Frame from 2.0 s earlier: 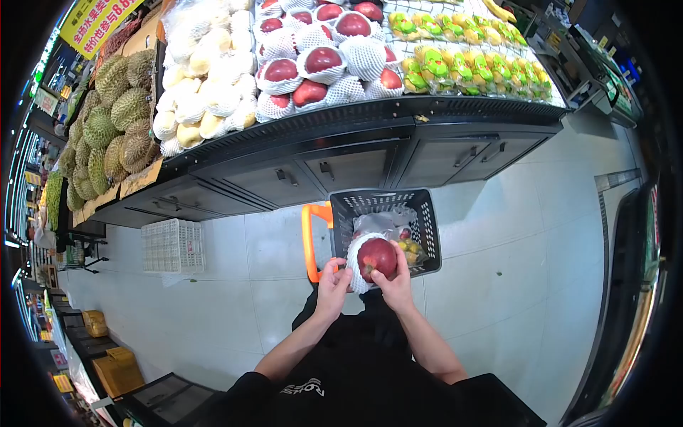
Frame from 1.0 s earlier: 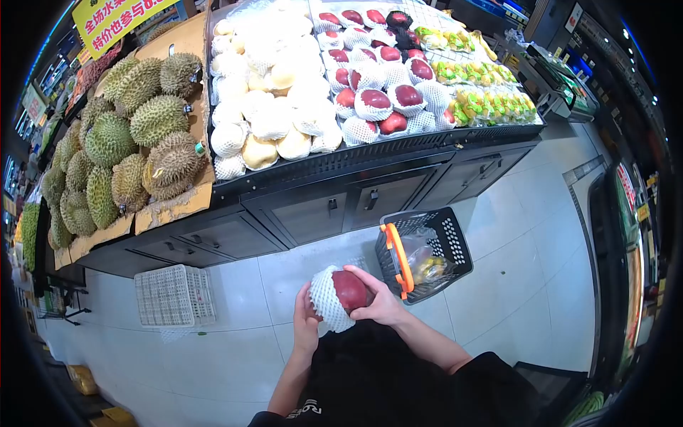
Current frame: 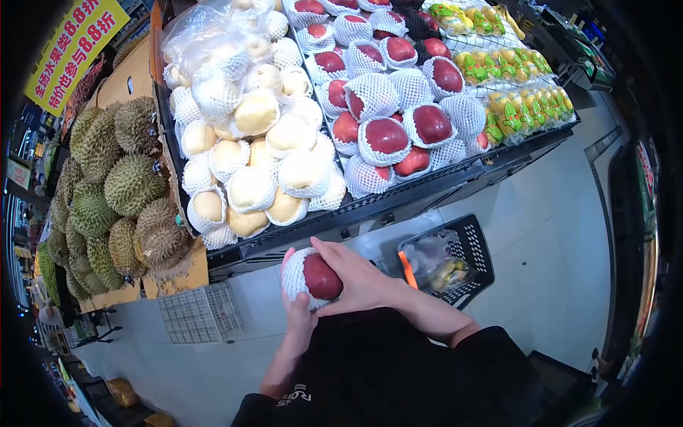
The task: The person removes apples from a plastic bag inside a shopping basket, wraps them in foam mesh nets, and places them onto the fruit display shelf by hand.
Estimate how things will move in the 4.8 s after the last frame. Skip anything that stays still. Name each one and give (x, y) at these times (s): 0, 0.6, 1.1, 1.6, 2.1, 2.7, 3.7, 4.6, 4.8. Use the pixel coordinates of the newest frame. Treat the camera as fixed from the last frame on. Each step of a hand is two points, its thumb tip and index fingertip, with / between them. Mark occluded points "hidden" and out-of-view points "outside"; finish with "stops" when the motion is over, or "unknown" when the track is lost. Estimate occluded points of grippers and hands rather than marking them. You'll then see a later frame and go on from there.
dark red apple in white foam net: (313, 278) (300, 200) (342, 53) (344, 61) (343, 66) (345, 65) stops
black shopping basket with orange handle: (446, 263) (446, 263) (446, 263) (446, 263) (446, 263) (446, 263) (446, 265) (455, 265) (462, 261)
left hand: (303, 293)/(293, 251) (282, 212)/(276, 170) (328, 58)/(321, 50) (334, 54)/(329, 53) (333, 55)/(330, 58) (335, 66)/(324, 58) (334, 277)/(339, 262) (439, 296)/(434, 276) (446, 289)/(441, 270)
right hand: (322, 313)/(314, 237) (301, 225)/(296, 163) (348, 68)/(333, 27) (355, 71)/(337, 38) (349, 72)/(335, 43) (347, 73)/(338, 41) (411, 299)/(424, 294) (433, 317)/(436, 313) (442, 310)/(445, 303)

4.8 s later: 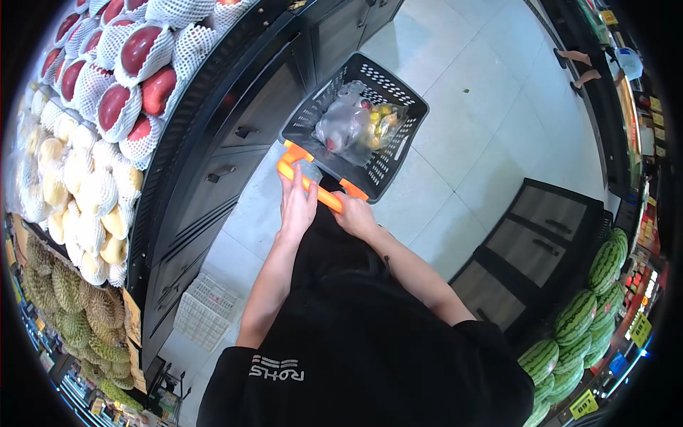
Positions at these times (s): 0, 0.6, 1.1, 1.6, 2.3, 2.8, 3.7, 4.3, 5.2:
red apple in white foam net: hidden hidden hidden hidden (353, 114) (354, 117) (358, 106) (406, 50) (428, 93)
black shopping basket with orange handle: (355, 125) (365, 94) (376, 86) (388, 73) (374, 99) stops
clear plastic bag: (341, 126) (341, 126) (341, 126) (341, 126) (356, 113) (355, 123) (359, 107) stops
left hand: (313, 183)/(295, 163) (325, 139)/(314, 119) (320, 129)/(312, 113) (319, 128)/(305, 116) (357, 127)/(354, 131) (341, 126)/(347, 122) (356, 112)/(349, 119) (415, 61)/(380, 68) (436, 120)/(366, 111)
right hand: (331, 207)/(331, 196) (337, 180)/(344, 169) (360, 176)/(348, 167) (406, 138)/(403, 140) (359, 121)/(358, 119) (343, 127)/(344, 126) (357, 111)/(358, 108) (415, 79)/(411, 59) (453, 92)/(452, 85)

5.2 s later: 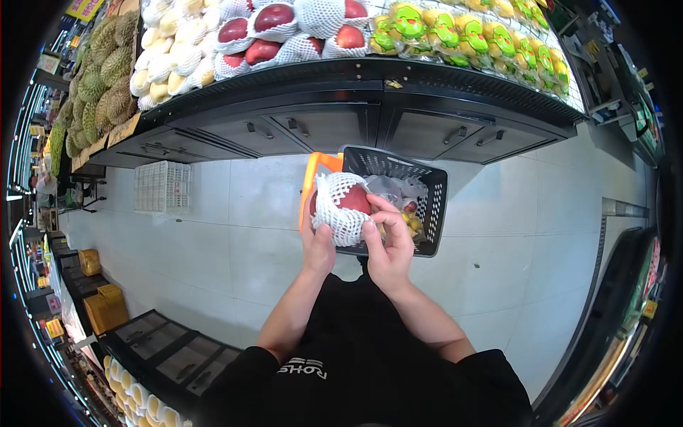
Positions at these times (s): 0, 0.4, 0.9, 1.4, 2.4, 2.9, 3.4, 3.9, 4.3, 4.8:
red apple in white foam net: (341, 208) (236, 233) (189, 231) (175, 191) (204, 2) outside outside outside outside outside
left hand: (322, 225)/(319, 186) (211, 245)/(233, 206) (176, 228)/(184, 210) (155, 176)/(176, 171) (186, 8)/(213, 5) (234, 2)/outside (236, 2)/outside (236, 3)/outside (238, 3)/outside (218, 14)/(220, 3)
right hand: (364, 226)/(368, 221) (226, 265)/(252, 196) (177, 231)/(191, 208) (159, 200)/(158, 156) (207, 9)/outside outside outside outside outside outside

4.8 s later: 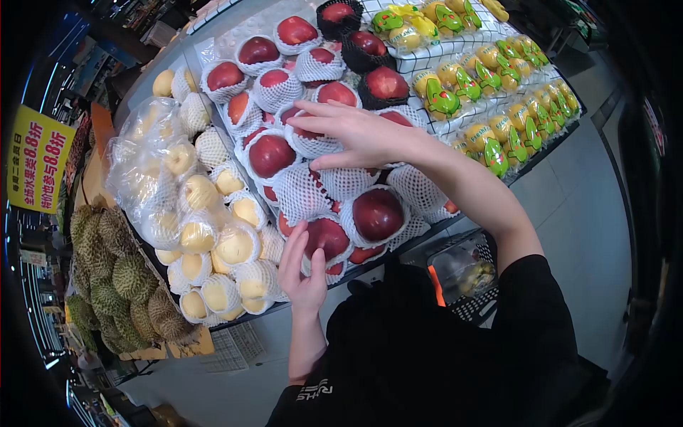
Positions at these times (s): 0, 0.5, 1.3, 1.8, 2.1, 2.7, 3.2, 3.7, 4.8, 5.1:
black shopping basket with orange handle: (465, 278) (465, 278) (472, 287) (469, 302) (483, 295) (451, 279) stops
left hand: (320, 248)/(307, 229) (367, 324)/(367, 312) (363, 382)/(359, 370) (425, 358)/(417, 345) (445, 346)/(431, 339) (444, 287)/(440, 285) (440, 271)/(437, 273) (443, 268)/(444, 271) (438, 271)/(440, 271) (438, 271)/(435, 271)
right hand: (318, 167)/(293, 120) (447, 278)/(446, 270) (437, 341)/(444, 333) (424, 362)/(429, 340) (461, 350)/(456, 342) (448, 280)/(446, 280) (446, 269)/(444, 271) stops

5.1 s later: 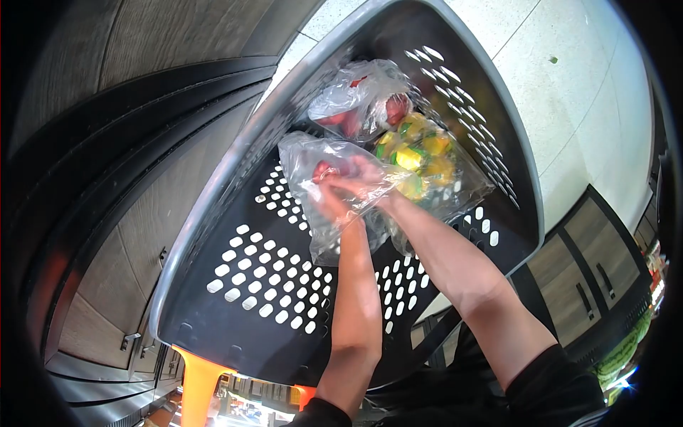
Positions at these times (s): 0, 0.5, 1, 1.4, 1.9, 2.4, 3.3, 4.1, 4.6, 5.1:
red apple in white foam net: (333, 175) (329, 174) (328, 193) (370, 343) hidden hidden hidden hidden outside outside
left hand: (321, 176)/(321, 170) (313, 173)/(322, 163) (304, 199)/(314, 183) (333, 350)/(349, 311) unknown
right hand: (329, 178)/(339, 162) (328, 183)/(332, 160) (350, 178)/(366, 151) (385, 367)/(372, 304) unknown

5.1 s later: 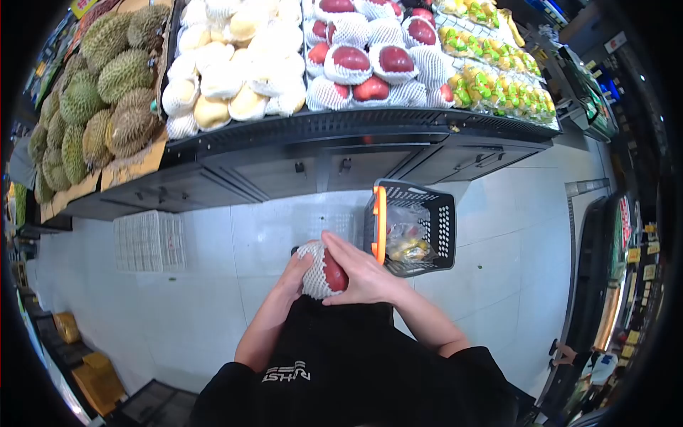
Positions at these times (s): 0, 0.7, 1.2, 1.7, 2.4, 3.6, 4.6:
red apple in white foam net: (322, 270) (266, 225) (356, 40) outside outside outside hidden
left hand: (309, 253)/(322, 243) (255, 200)/(273, 201) (313, 80)/(314, 71) (387, 0)/outside (397, 9)/outside (395, 17)/(400, 4) (272, 222)/(276, 211)
right hand: (328, 301)/(328, 234) (268, 247)/(263, 185) (363, 69)/(365, 16) (419, 1)/outside (413, 12)/outside outside (373, 241)/(380, 241)

